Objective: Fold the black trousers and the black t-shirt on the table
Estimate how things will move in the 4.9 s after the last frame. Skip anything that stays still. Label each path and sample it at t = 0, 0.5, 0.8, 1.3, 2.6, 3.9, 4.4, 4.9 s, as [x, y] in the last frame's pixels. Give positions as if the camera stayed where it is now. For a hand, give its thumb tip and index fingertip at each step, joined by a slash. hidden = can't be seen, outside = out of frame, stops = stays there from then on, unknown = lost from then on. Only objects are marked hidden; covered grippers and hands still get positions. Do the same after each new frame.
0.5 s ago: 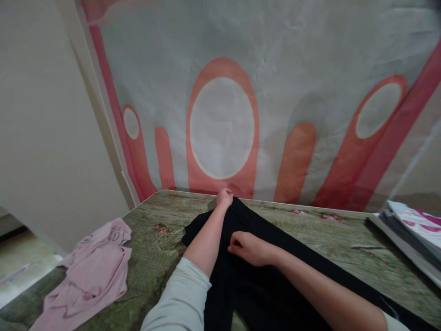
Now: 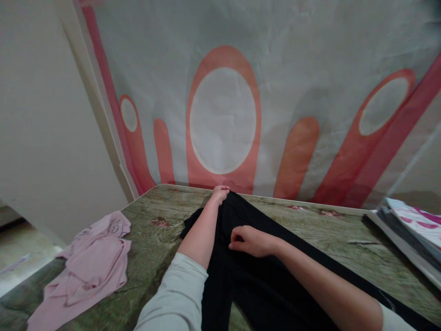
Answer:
black trousers: [265, 269] [266, 273] [268, 270] [269, 284] [257, 284] [255, 271] stops
left hand: [230, 188]/[229, 189] [231, 190]/[230, 189] [232, 191]/[231, 190] [235, 194]/[232, 191] [220, 206]/[224, 203] [225, 193]/[228, 192] stops
right hand: [231, 248]/[233, 249] [232, 250]/[231, 249] [242, 231]/[240, 233] [278, 267]/[252, 259] [264, 255]/[256, 250] [254, 251]/[250, 249] [261, 229]/[257, 229] [271, 218]/[275, 223]

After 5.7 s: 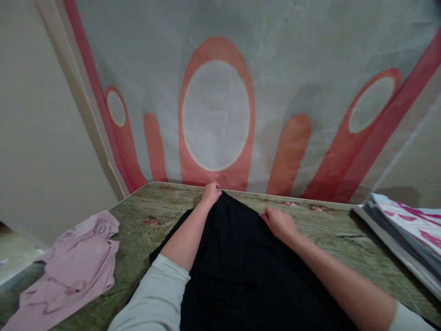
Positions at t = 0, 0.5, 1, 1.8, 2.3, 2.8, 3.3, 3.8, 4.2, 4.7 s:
black trousers: [248, 268] [249, 269] [249, 269] [250, 269] [249, 269] [251, 272] [255, 279] [263, 282] [265, 268] [267, 261]
left hand: [219, 191]/[220, 189] [224, 191]/[225, 191] [220, 197]/[223, 190] [220, 191]/[220, 192] [240, 200]/[239, 199] [226, 207]/[222, 197] [231, 225]/[228, 210] [236, 221]/[236, 208] [230, 210]/[231, 200] [227, 206]/[225, 197]
right hand: [262, 215]/[267, 218] [263, 214]/[267, 216] [264, 213]/[267, 215] [264, 213]/[267, 215] [265, 212]/[267, 214] [266, 211]/[268, 213] [270, 211]/[270, 213] [291, 252]/[276, 237] [276, 235]/[265, 222] [316, 247]/[312, 245]

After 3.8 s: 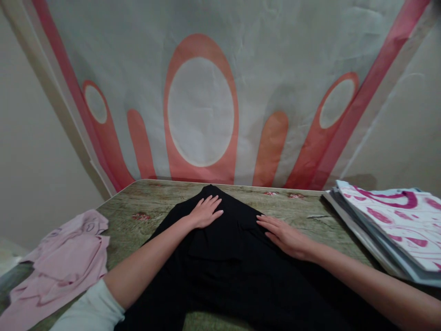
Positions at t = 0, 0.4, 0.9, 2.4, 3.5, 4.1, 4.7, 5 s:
black trousers: [245, 260] [247, 249] [249, 243] [251, 246] [253, 247] [248, 244] stops
left hand: [222, 211]/[223, 200] [217, 202]/[218, 193] [214, 199]/[212, 190] [219, 218]/[229, 211] [219, 216]/[231, 212] [207, 210]/[207, 201] [193, 220]/[196, 202] [191, 221]/[199, 206]
right hand: [267, 233]/[256, 222] [256, 220]/[248, 210] [287, 227]/[285, 226] [318, 271]/[318, 268] [321, 258]/[307, 243] [320, 276]/[308, 243] [329, 280]/[318, 247] [265, 245]/[253, 233]

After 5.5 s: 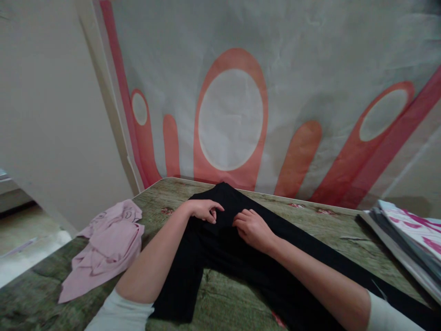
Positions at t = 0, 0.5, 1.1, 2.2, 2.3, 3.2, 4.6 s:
black trousers: [269, 257] [270, 262] [271, 262] [271, 261] [271, 262] [280, 262] [283, 265]
left hand: [214, 224]/[225, 212] [213, 223]/[215, 216] [220, 216]/[216, 209] [245, 220]/[250, 214] [246, 224]/[253, 218] [250, 224]/[254, 216] [251, 225]/[253, 211]
right hand: [239, 228]/[235, 229] [258, 238]/[251, 238] [261, 238]/[246, 232] [260, 231]/[251, 223] [262, 233]/[252, 225] [313, 296]/[291, 266] [278, 243]/[267, 228]

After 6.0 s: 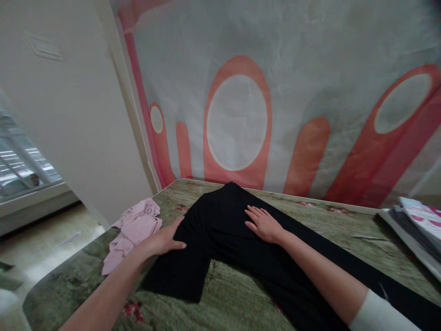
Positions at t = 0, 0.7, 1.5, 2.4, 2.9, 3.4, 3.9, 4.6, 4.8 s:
black trousers: [272, 253] [274, 256] [281, 252] [283, 254] [284, 253] [278, 253] stops
right hand: [247, 224]/[245, 212] [255, 241]/[250, 228] [299, 265]/[287, 251] unknown

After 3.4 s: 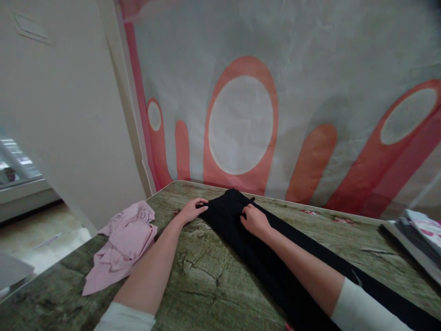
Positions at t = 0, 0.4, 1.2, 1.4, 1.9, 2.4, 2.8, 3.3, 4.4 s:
black trousers: [286, 267] [286, 265] [288, 267] [288, 267] [288, 268] [293, 272] [289, 274] [290, 277] [293, 261]
left hand: [208, 208]/[209, 204] [209, 207]/[209, 207] [202, 207]/[205, 205] [203, 209]/[205, 208] [217, 209]/[218, 207] [235, 232]/[248, 226] [208, 242]/[215, 238] [198, 236]/[206, 237] [252, 229]/[259, 229]
right hand: [242, 217]/[243, 215] [266, 217]/[267, 213] [261, 219]/[256, 220] [262, 219]/[256, 219] [264, 220]/[259, 220] [254, 230]/[241, 224] [252, 241]/[242, 237] [242, 251]/[227, 253] [237, 268]/[228, 262]

